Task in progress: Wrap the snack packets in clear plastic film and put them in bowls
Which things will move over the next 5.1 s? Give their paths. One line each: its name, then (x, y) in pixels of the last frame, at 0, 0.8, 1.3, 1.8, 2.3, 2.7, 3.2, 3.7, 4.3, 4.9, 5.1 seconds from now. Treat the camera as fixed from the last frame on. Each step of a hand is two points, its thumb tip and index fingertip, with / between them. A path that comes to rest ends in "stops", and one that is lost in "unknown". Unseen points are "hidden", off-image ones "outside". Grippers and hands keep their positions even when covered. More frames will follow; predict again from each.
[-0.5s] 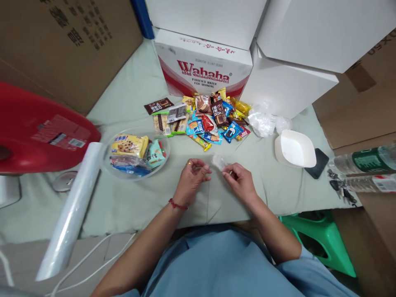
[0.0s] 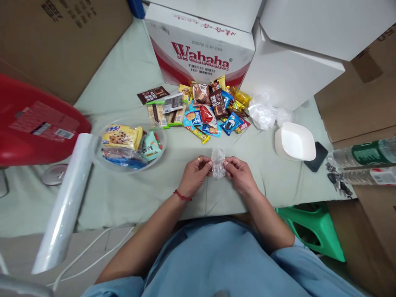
clear plastic film sheet: (218, 163) (226, 156) (221, 152) (219, 154) (228, 161) (224, 165) (221, 160) (215, 164) (213, 164) (219, 169) (216, 168)
left hand: (216, 162)/(213, 164) (204, 156)/(199, 154) (200, 151)/(196, 155) (181, 155)/(179, 159) (221, 190)/(228, 192) (207, 180)/(209, 177) (215, 171)/(214, 170) (192, 162)/(185, 165) (204, 171)/(196, 164) (194, 176)/(190, 177) (183, 179)/(178, 182)
right hand: (223, 162)/(223, 164) (245, 159)/(246, 162) (250, 156)/(251, 159) (255, 145)/(256, 146) (221, 173)/(223, 170) (222, 182)/(218, 169) (220, 176)/(215, 171) (240, 170)/(240, 171) (215, 157)/(216, 158) (242, 150)/(244, 154) (245, 150)/(246, 154)

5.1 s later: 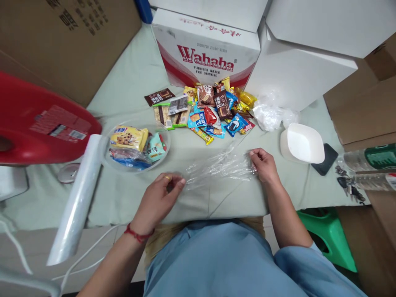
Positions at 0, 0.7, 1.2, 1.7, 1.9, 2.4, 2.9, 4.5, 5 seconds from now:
clear plastic film sheet: (220, 169) (230, 173) (234, 168) (225, 170) (227, 169) (227, 169) (231, 171) (221, 177) (221, 177)
light brown snack packet: (205, 95) (205, 95) (205, 95) (205, 95) (205, 95) (205, 95) (205, 95) (218, 87) (223, 164)
left hand: (186, 180)/(182, 183) (201, 146)/(202, 151) (207, 151)/(207, 153) (198, 156)/(195, 152) (207, 161)/(206, 151) (205, 169)/(208, 156) (205, 174)/(209, 158) (209, 179)/(209, 160) (209, 179)/(210, 160)
right hand: (249, 152)/(250, 156) (256, 153)/(257, 157) (260, 153)/(262, 157) (250, 149)/(253, 153) (259, 149)/(252, 149) (267, 185)/(263, 174) (239, 145)/(241, 142) (209, 94)/(220, 89) (219, 176)/(215, 159)

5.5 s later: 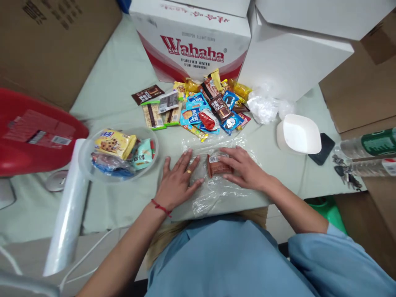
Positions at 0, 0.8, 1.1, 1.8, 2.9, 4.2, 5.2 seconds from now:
clear plastic film sheet: (220, 179) (216, 170) (214, 160) (214, 159) (222, 163) (211, 151) (136, 154)
light brown snack packet: (218, 164) (219, 163) (219, 163) (219, 163) (217, 164) (213, 150) (136, 154)
left hand: (202, 178)/(202, 157) (199, 193)/(195, 188) (187, 170)/(185, 181) (195, 159)/(183, 146) (210, 166)/(212, 163) (185, 192)/(191, 188) (185, 194)/(191, 188)
right hand: (221, 177)/(214, 162) (248, 173)/(243, 173) (236, 151)/(235, 152) (217, 141)/(220, 135) (215, 181)/(205, 174) (216, 152)/(207, 145) (199, 113)/(195, 115)

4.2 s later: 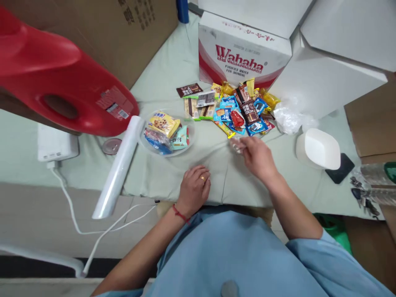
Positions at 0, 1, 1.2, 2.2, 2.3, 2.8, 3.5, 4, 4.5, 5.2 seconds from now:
clear plastic film sheet: (238, 145) (176, 134) stops
light brown snack packet: (238, 145) (176, 134) stops
clear plastic film sheet: hidden hidden (289, 115) (243, 141) (239, 138) (243, 142) (243, 141) (238, 140) (245, 142) (241, 146)
left hand: (208, 177)/(213, 175) (207, 179)/(213, 175) (208, 178)/(213, 174) (244, 146)/(236, 145) (241, 145)/(234, 145) (240, 143)/(234, 147) (234, 137)/(226, 139) (237, 142)/(229, 142) (243, 151)/(234, 151) (232, 136)/(226, 141)
right hand: (243, 147)/(236, 139) (240, 108)/(234, 110) (289, 113)/(294, 111) (253, 138)/(252, 138) (253, 139)/(251, 140) (250, 145)/(249, 145) (255, 146)/(255, 146) (245, 147)/(246, 148) (251, 143)/(251, 136) (255, 140)/(252, 141)

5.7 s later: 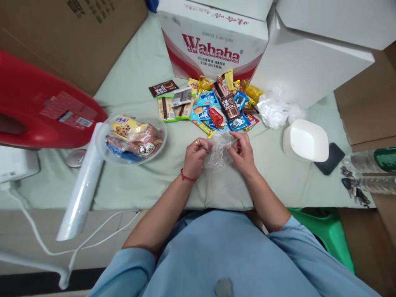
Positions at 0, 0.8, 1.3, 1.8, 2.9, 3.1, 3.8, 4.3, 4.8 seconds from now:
clear plastic film sheet: (220, 150) (221, 159) (218, 165) (221, 165) (217, 169) (218, 168) (217, 174) stops
red and white snack packet: (216, 116) (216, 116) (216, 116) (216, 116) (216, 116) (216, 116) (216, 118) (224, 128) (228, 122)
left hand: (209, 153)/(206, 149) (192, 140)/(196, 153) (190, 147)/(197, 163) (190, 152)/(196, 166) (197, 170)/(199, 157) (199, 173)/(201, 158) stops
right hand: (226, 145)/(228, 135) (251, 151)/(252, 151) (248, 169)/(248, 156) (253, 152)/(252, 154) (272, 186)/(265, 185) (254, 178)/(245, 167) (222, 123)/(228, 112) (243, 123)/(237, 122) (235, 130)/(226, 116)

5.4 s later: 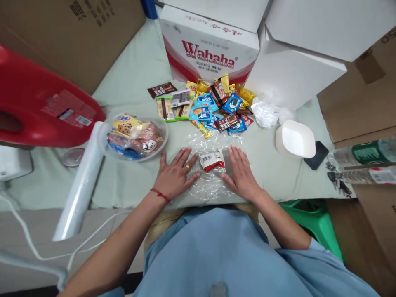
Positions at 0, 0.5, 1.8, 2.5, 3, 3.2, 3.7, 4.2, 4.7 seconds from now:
red and white snack packet: (212, 161) (210, 160) (220, 159) (217, 159) (220, 162) (221, 162) (221, 156) (213, 163) (213, 163)
small red snack packet: (247, 120) (247, 120) (247, 120) (247, 120) (247, 120) (247, 120) (247, 120) (248, 120) (256, 123)
left hand: (198, 173)/(200, 155) (199, 174)/(200, 155) (197, 173)/(202, 159) (198, 175)/(199, 157) (193, 178)/(195, 160) (193, 180)/(194, 161) (195, 179)/(191, 156) stops
right hand: (220, 175)/(225, 150) (212, 182)/(208, 160) (233, 161)/(237, 165) (224, 161)/(229, 168) (231, 167)/(235, 174) (235, 161)/(237, 162) (220, 164)/(213, 153) (249, 120)/(247, 122) (255, 128)/(259, 129)

